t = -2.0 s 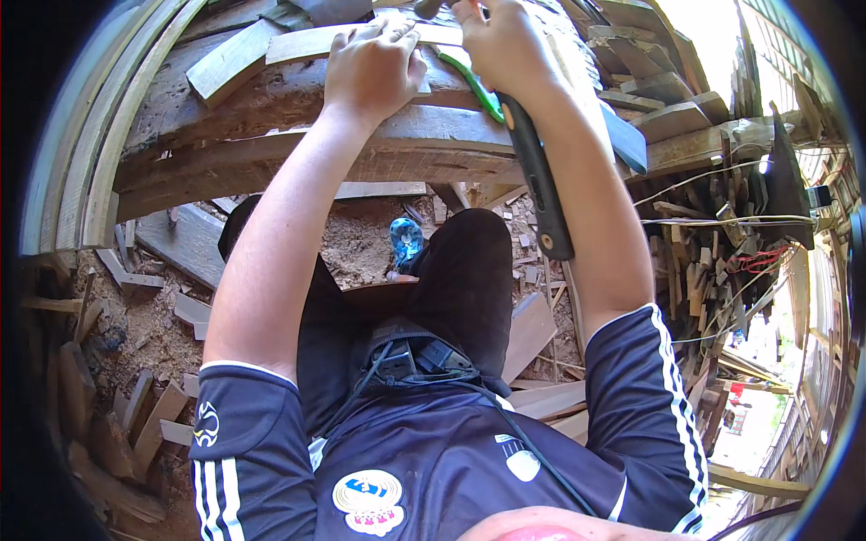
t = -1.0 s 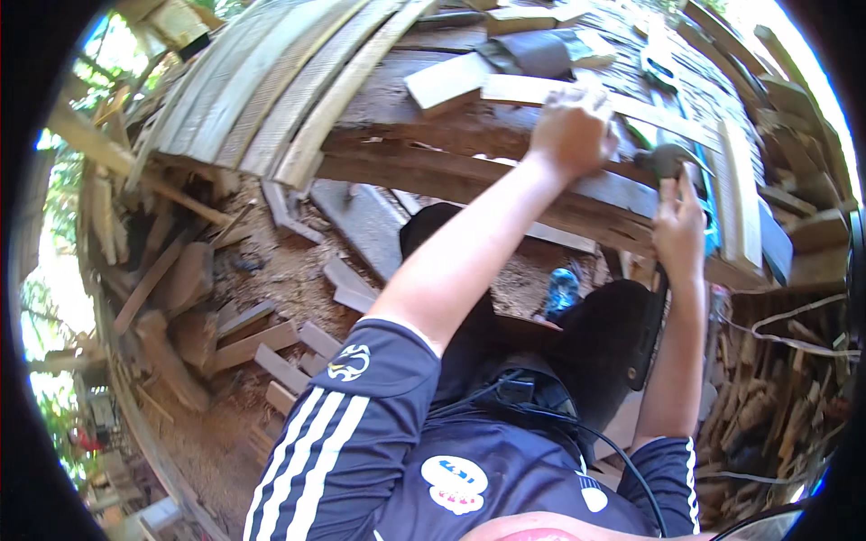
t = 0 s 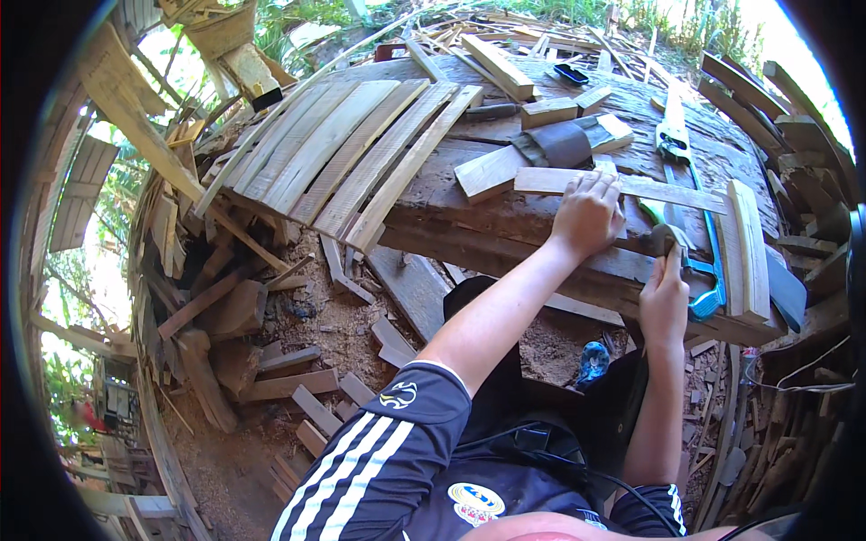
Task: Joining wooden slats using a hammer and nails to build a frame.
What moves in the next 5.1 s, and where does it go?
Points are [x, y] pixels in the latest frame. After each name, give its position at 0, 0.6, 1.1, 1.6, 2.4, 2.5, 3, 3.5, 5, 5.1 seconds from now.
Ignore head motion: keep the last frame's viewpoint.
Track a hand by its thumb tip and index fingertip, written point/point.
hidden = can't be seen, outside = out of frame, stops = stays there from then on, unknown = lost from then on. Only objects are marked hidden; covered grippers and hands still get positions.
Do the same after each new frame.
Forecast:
claw hammer with black grip: [649, 331] [629, 340] [610, 336] [598, 327] [624, 334] [648, 334] [644, 335] [645, 333] [678, 282] [667, 276]
left hand: [615, 207]/[616, 180] [596, 192]/[590, 172] [576, 185]/[565, 153] [575, 180]/[565, 155] [616, 195]/[610, 168] [613, 191]/[609, 166] [608, 193]/[608, 171] [606, 186]/[603, 165] [620, 177]/[617, 169] [617, 178]/[617, 171]
right hand: [660, 261]/[674, 242] [641, 268]/[638, 278] [609, 290]/[643, 265] [598, 288]/[628, 259] [639, 290]/[639, 280] [649, 282]/[649, 280] [653, 280]/[656, 282] [651, 279]/[655, 281] [650, 153]/[650, 155] [645, 161]/[645, 164]

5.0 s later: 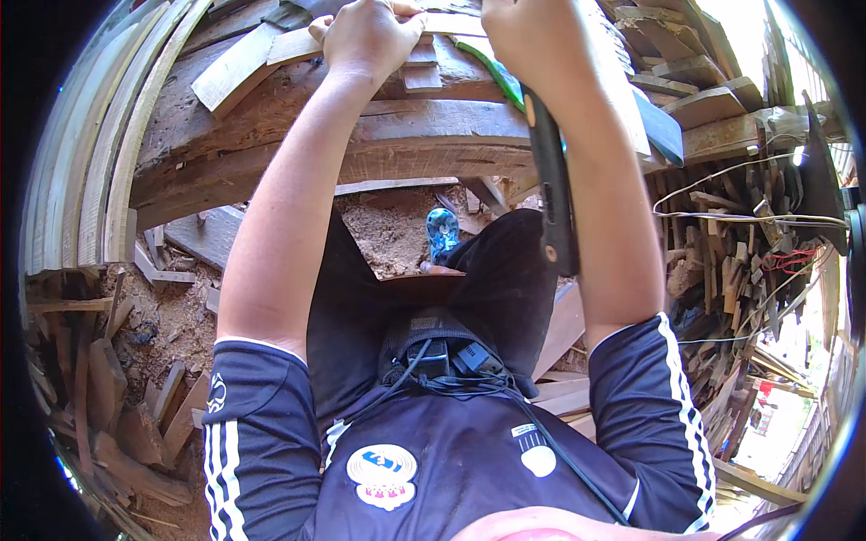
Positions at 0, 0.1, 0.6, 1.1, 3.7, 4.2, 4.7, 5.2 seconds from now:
claw hammer with black grip: [543, 128] [522, 123] [542, 151] [552, 186] [540, 133] [543, 199] [544, 231] [551, 211]
left hand: [425, 18]/[420, 10] [422, 19]/[421, 12] [425, 22]/[411, 13] [344, 66]/[339, 19] [346, 70]/[341, 30] [419, 49]/[393, 13] [408, 41]/[404, 15] [410, 44]/[397, 35]
right hand: outside outside [498, 8]/[498, 12] [508, 79]/[511, 74] [466, 6]/outside [513, 95]/[520, 76] [523, 146]/[536, 111] [523, 98]/[532, 73]

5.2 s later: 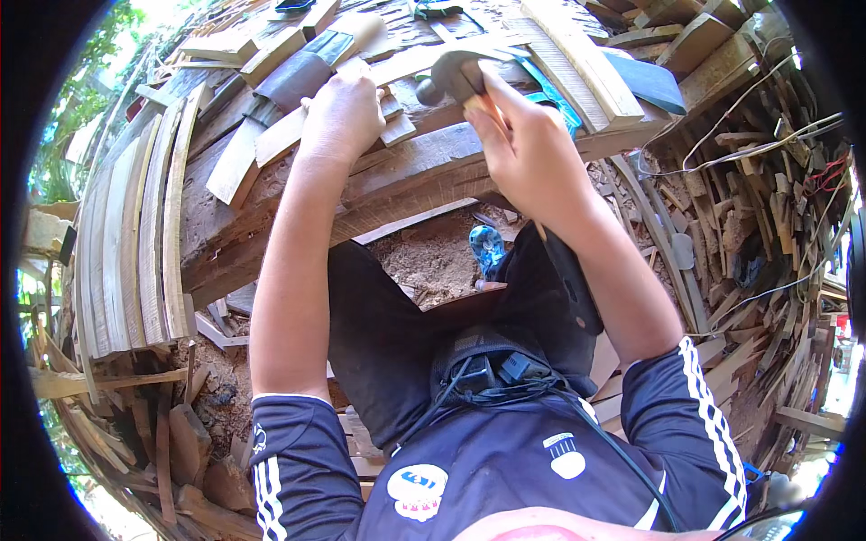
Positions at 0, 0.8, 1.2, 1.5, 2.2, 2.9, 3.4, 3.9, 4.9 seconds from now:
claw hammer with black grip: [539, 210] [486, 154] [543, 197] [546, 191] [538, 182] [520, 179] [507, 182] [507, 177] [524, 183]
left hand: [375, 94]/[362, 89] [379, 95]/[359, 89] [324, 147]/[295, 113] [318, 151]/[303, 122] [312, 160]/[300, 141] [321, 162]/[300, 141] [327, 159]/[302, 141] [328, 157]/[303, 141] [320, 153]/[298, 137]
right hand: [471, 113]/[475, 84] [392, 60]/[400, 59] [483, 126]/[483, 109] [480, 122]/[475, 109] [466, 104]/[463, 91] [474, 117]/[480, 88] [471, 123]/[480, 89] [470, 123]/[477, 92] [451, 116]/[444, 110]

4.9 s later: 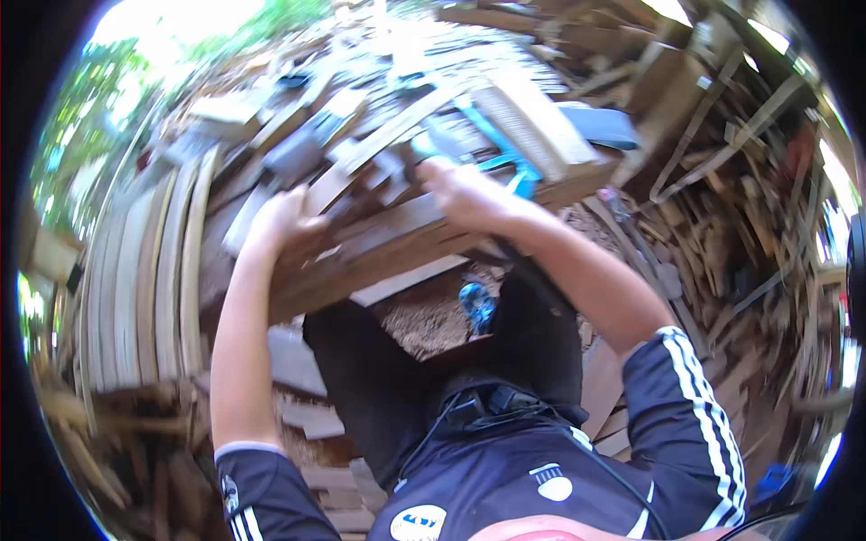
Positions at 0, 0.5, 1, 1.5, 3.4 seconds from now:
claw hammer with black grip: [494, 237] [462, 239] [502, 228] [485, 205] [466, 186]
long pale wooden slat piece: [379, 141] [371, 138] [368, 145] [363, 151] [363, 150]
right hand: [427, 185]/[421, 180] [415, 194]/[412, 180] [440, 184]/[434, 151] [423, 152]/[412, 110] [378, 135]/[349, 100]

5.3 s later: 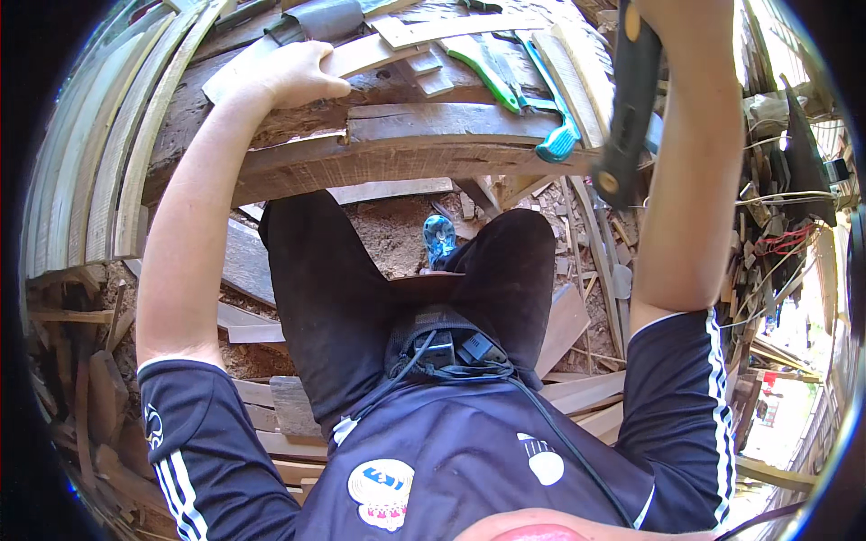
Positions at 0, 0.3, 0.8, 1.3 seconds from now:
claw hammer with black grip: [636, 54] [523, 123] [503, 133] [593, 153]

